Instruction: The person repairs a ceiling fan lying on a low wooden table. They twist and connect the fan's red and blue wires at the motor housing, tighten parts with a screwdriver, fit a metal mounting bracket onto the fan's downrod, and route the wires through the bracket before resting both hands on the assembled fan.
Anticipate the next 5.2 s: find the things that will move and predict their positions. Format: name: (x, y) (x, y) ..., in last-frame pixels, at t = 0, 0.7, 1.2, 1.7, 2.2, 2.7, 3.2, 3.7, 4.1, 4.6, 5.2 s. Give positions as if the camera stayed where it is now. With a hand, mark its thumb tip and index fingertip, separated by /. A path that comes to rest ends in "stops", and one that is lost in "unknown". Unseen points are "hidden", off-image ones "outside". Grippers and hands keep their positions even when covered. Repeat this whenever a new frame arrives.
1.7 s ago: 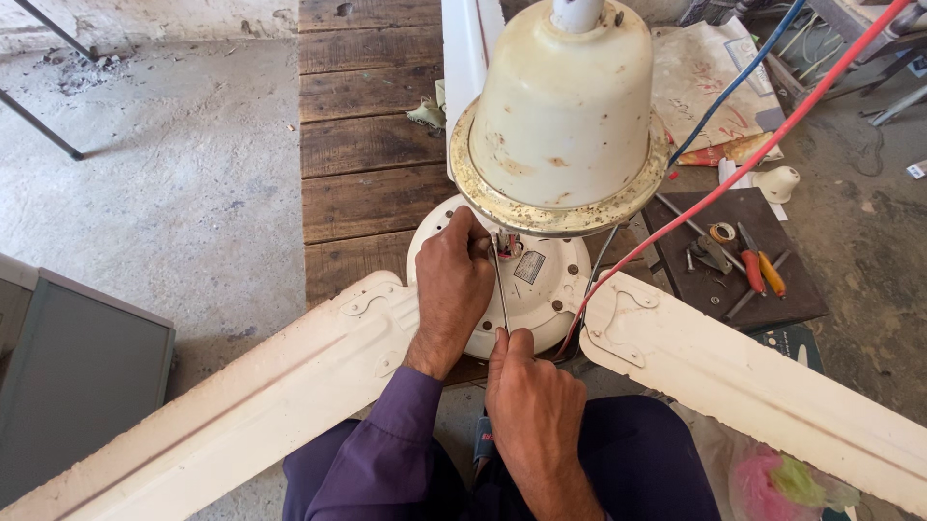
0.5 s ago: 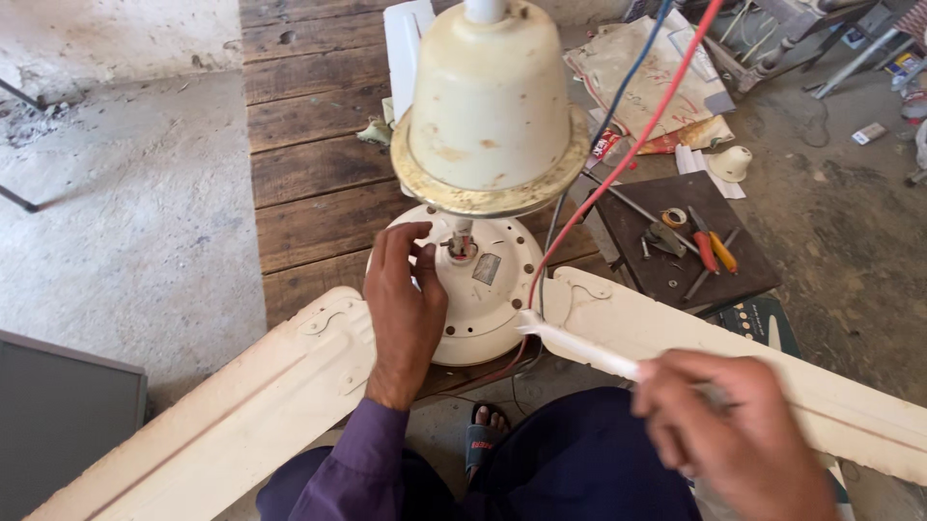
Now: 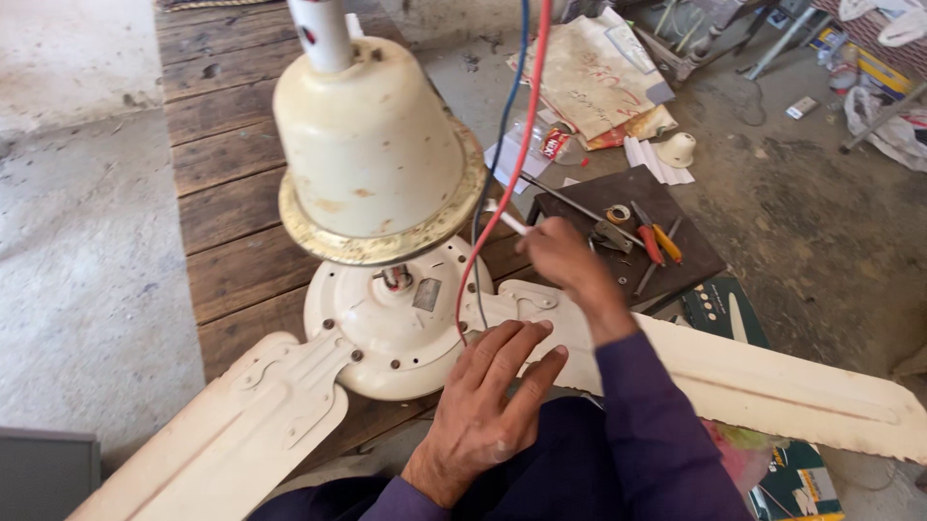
silver wrench: (513, 223) (491, 244) stops
small metal cotter pin: hidden hidden hidden hidden (544, 324) (375, 322) (379, 283) (378, 286) (382, 288) (373, 284) (374, 283)
left hand: (529, 381)/(559, 349) (533, 358)/(554, 329) (528, 357)/(546, 333) (534, 379)/(551, 360) (438, 342)/(436, 334) (348, 283)/(352, 278) (372, 287)/(378, 280) (374, 286)/(380, 280) (376, 288)/(381, 283) (365, 281)/(370, 271) (364, 281)/(365, 275)
right hand: (526, 236)/(521, 251) (628, 256)/(641, 230) (627, 265)/(630, 255) (615, 244)/(629, 240) (555, 334)/(537, 303) (380, 315)/(384, 299) (378, 296)/(384, 285) (377, 297)/(384, 289) (376, 295)/(384, 289) (376, 291)/(407, 296) (380, 290)/(405, 282)

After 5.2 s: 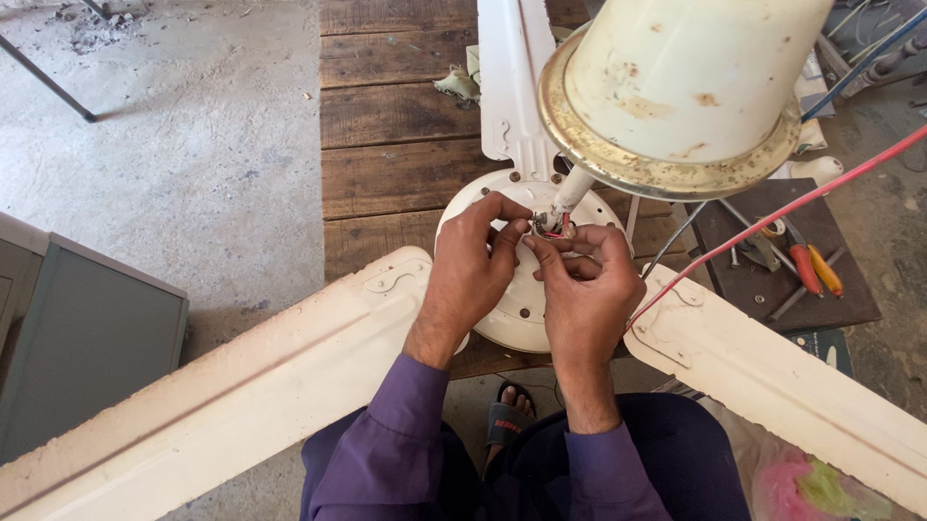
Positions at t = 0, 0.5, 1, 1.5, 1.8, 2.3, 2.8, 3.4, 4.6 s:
left hand: (521, 222)/(521, 216) (519, 222)/(521, 219) (518, 221)/(518, 220) (520, 200)/(515, 207) (527, 204)/(519, 217) (520, 207)/(520, 220) (527, 205)/(523, 205) (530, 203)/(528, 200) (521, 170)/(478, 90)
right hand: (535, 235)/(564, 235) (544, 227)/(566, 235) (537, 216)/(562, 231) (525, 235)/(548, 249) (532, 230)/(566, 230) (526, 226)/(544, 219) (529, 225)/(545, 224) (529, 228)/(545, 226) (674, 187)/(712, 91)

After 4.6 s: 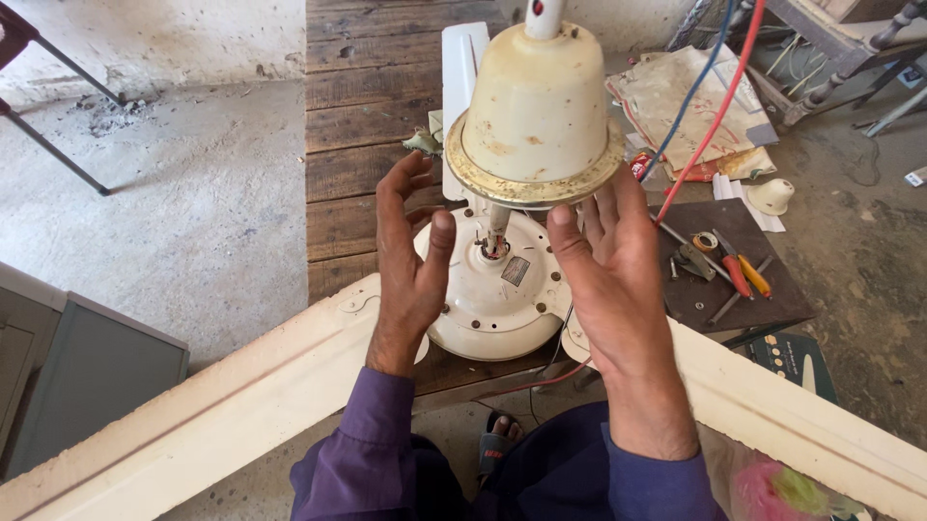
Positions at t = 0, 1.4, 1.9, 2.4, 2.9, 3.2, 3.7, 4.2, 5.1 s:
cream canopy cup with gold rim: (536, 116) (536, 116) (536, 116) (536, 116) (536, 116) (536, 116) (529, 148) stops
red-handled screwdriver: hidden hidden hidden hidden (598, 171) (837, 229) (706, 168) stops
left hand: (446, 212)/(417, 154) (505, 220)/(490, 199) (625, 324)/(639, 315) (618, 306)/(632, 292) (612, 313)/(623, 299) (550, 207)/(479, 150) (583, 99)/(552, 63) (579, 114)/(553, 78) (582, 116)/(557, 83)
right hand: (550, 214)/(584, 142) (587, 237)/(606, 202) (704, 229)/(699, 229) (540, 234)/(549, 224) (606, 184)/(608, 199) (807, 237)/(811, 198) (735, 197)/(721, 161) (736, 193)/(712, 163) (752, 186)/(722, 164)

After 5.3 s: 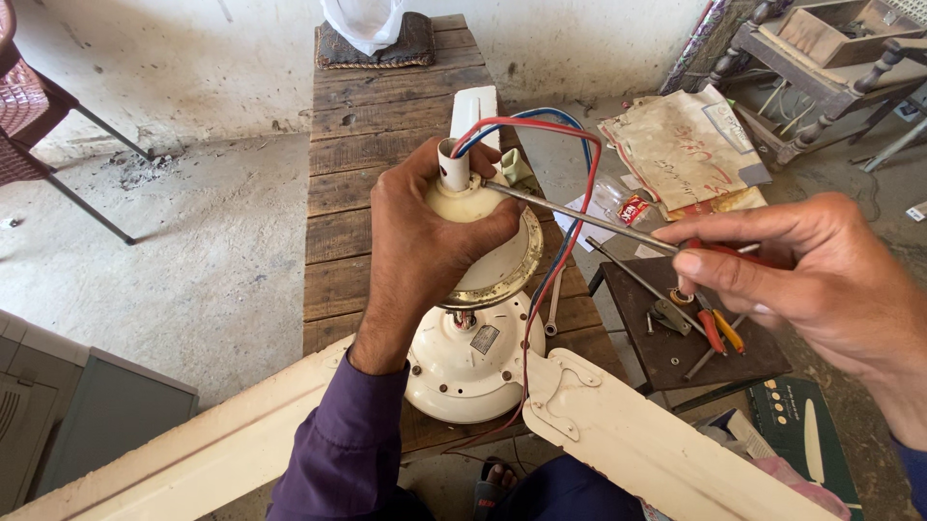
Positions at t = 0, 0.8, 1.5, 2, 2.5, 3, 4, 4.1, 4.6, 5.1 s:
cream three-blade ceiling fan: (471, 355) (471, 355) (471, 355) (471, 355) (471, 355) (471, 355) (470, 370) (469, 367) (465, 370) (455, 367)
cream canopy cup with gold rim: (474, 237) (476, 244) (472, 245) (471, 253) (470, 306) (475, 337) (472, 339) (473, 337) (468, 342) (464, 336)
red-handled screwdriver: (649, 240) (659, 224) (644, 236) (639, 253) (605, 339) (572, 402) (557, 386) (563, 386) (559, 391) (545, 379)
left hand: (513, 208)/(492, 177) (517, 214)/(494, 177) (512, 220)/(491, 185) (511, 234)/(492, 191) (503, 297)/(496, 248) (500, 340)/(502, 296) (493, 357)/(488, 299) (494, 358)/(490, 297) (487, 351)/(485, 295) (486, 353)/(484, 294)
right hand: (693, 268)/(672, 236) (694, 253)/(689, 232) (670, 245)/(663, 251) (668, 287)/(666, 268) (616, 372)/(634, 350) (574, 426)/(593, 413) (581, 421)/(580, 421) (577, 418)/(586, 415) (572, 418)/(576, 420) (574, 405)/(563, 427)

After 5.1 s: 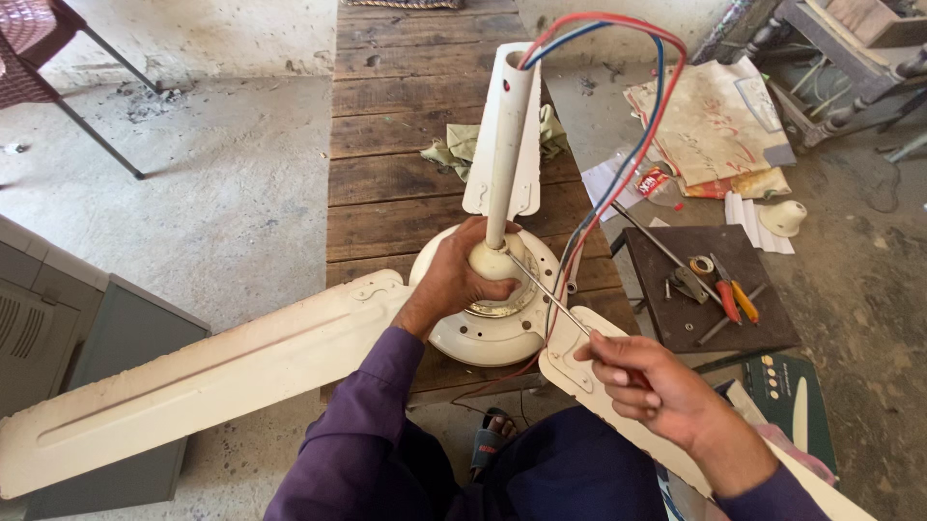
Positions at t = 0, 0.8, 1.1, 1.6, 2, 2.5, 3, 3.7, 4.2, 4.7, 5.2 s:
red-handled screwdriver: (569, 316) (570, 316) (568, 315) (570, 316) (571, 316) (678, 356) (692, 314) (601, 288) (639, 288) stops
left hand: (514, 289)/(516, 233) (517, 285)/(518, 230) (518, 285)/(520, 229) (519, 285)/(520, 230) (517, 285)/(519, 230) (513, 304)/(477, 216) (509, 352)/(503, 338) (514, 381)/(512, 366) (513, 386)/(514, 370) (633, 385)/(638, 358) (573, 330)/(535, 303)
right hand: (596, 340)/(582, 361) (587, 341)/(581, 341) (585, 342)/(579, 343) (584, 341)/(577, 342) (583, 339)/(576, 346) (691, 366)/(679, 360) (688, 332)/(684, 320) (602, 309)/(606, 298) (575, 319)/(568, 303) (672, 302)/(677, 290) (685, 298)/(692, 268)

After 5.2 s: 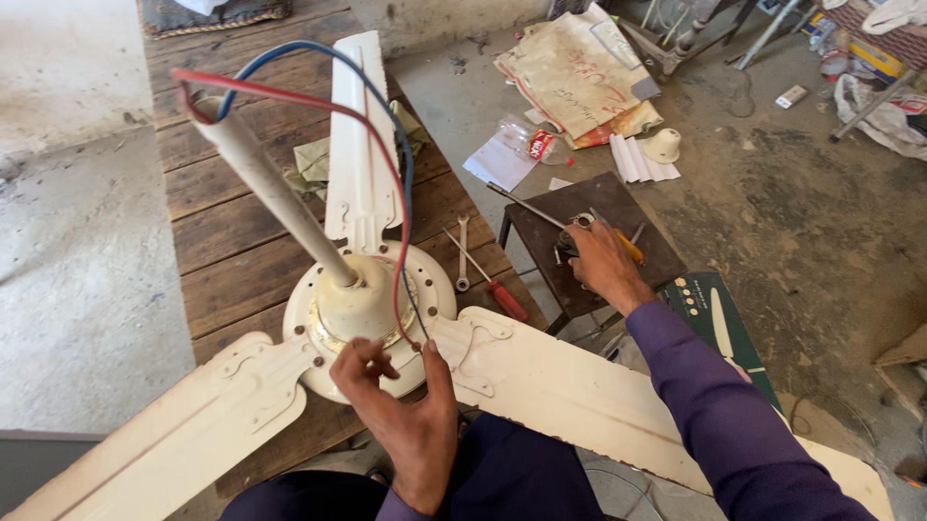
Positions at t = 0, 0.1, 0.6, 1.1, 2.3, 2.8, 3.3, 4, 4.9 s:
red and blue wires: (401, 166) (393, 177) (374, 202) (430, 227) (472, 186) (426, 138) (399, 134) (371, 88) (371, 88)
metal mounting bracket with rubber roller: (566, 246) (566, 246) (566, 246) (566, 246) (566, 246) (566, 246) (566, 246) (555, 237) (491, 253)
left hand: (437, 349)/(384, 337) (435, 345)/(380, 316) (400, 361)/(402, 360) (506, 377)/(509, 375) (622, 284)/(628, 274) (512, 215)/(510, 215) (474, 232)/(467, 227) (434, 361)/(421, 309) (386, 453)/(380, 369)
right hand: (569, 261)/(567, 230) (549, 263)/(549, 235) (418, 422)/(405, 367) (508, 430)/(508, 422) outside (755, 359)/(760, 359) (661, 297)/(661, 294) (563, 254)/(555, 228) (517, 237)/(521, 181)

